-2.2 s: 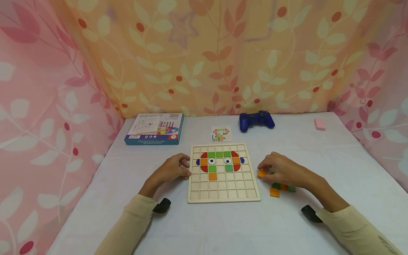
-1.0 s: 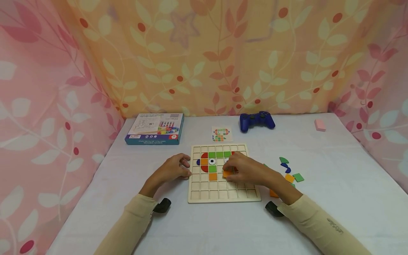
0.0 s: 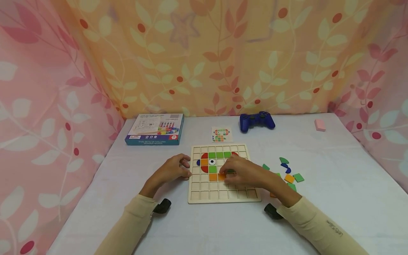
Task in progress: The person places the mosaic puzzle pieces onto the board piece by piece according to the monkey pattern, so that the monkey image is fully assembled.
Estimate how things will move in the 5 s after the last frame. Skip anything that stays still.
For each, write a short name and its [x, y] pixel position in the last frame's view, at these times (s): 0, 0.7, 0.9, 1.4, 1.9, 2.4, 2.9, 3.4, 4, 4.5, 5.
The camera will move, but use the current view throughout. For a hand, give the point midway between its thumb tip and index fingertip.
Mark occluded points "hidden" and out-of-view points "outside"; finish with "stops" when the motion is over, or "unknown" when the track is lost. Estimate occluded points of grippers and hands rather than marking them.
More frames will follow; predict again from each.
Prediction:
orange square tile: [289, 178] [289, 178] [289, 178] [289, 178] [289, 178] [292, 180] [287, 177] [268, 177] [241, 181] [228, 183] [224, 184]
right hand: [222, 179] [255, 176] [266, 175] [282, 178] [289, 180] [291, 181] [285, 179] [266, 179] [240, 184] [227, 186] [222, 186]

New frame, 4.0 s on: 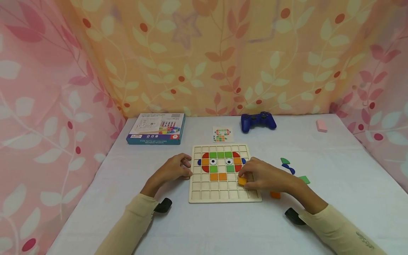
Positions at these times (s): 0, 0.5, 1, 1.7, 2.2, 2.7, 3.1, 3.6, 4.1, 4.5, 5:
orange square tile: [242, 181] [229, 183] [224, 184] stops
orange square tile: [275, 195] [275, 195] [275, 195] [275, 195] [275, 195] [275, 195] [278, 193] [277, 191] [265, 188] [248, 189] [233, 190]
right hand: [241, 184] [227, 186] [223, 186] [228, 185] [249, 187] [265, 191] [270, 195] [274, 195] [263, 190] [247, 192] [231, 193]

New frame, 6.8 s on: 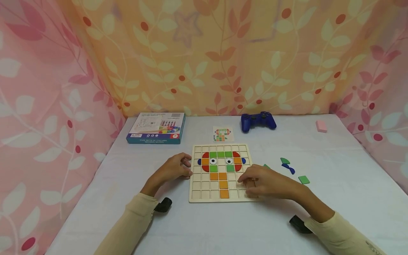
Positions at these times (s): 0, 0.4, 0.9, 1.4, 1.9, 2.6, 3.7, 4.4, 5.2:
green square tile: [304, 180] [304, 180] [304, 180] [304, 180] [304, 180] [288, 178] [227, 186] [215, 193] [215, 194]
right hand: [242, 190] [267, 184] [293, 182] [302, 182] [303, 182] [287, 180] [225, 189] [213, 197] [221, 195]

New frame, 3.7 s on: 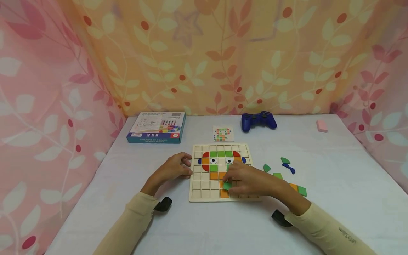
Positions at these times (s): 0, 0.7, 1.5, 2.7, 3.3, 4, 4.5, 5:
green square tile: [228, 186] [216, 192] stops
green square tile: [302, 191] [302, 191] [302, 191] hidden [302, 190] [300, 187] [278, 180] [252, 179]
right hand: [225, 189] [213, 196] [221, 194] [286, 185] [297, 189] [297, 189] [275, 181] [249, 182]

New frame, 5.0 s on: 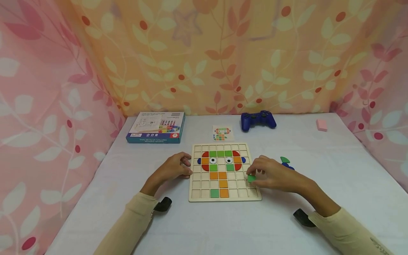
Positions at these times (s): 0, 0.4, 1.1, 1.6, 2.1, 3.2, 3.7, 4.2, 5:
green square tile: [251, 178] [233, 181] [215, 184] stops
green quarter-circle tile: [266, 167] [266, 167] [266, 167] [266, 167] hidden [266, 167] [264, 163] [263, 163] [244, 169]
right hand: [249, 181] [229, 185] [212, 186] [210, 186] [222, 176] [263, 166] [262, 167] [262, 166] [243, 172]

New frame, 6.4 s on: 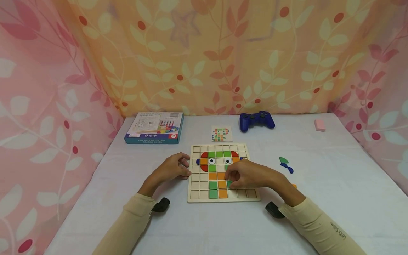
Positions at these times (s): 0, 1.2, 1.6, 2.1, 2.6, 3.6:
right hand: [227, 187] [219, 192] [224, 182] [245, 173] [268, 174] [273, 177]

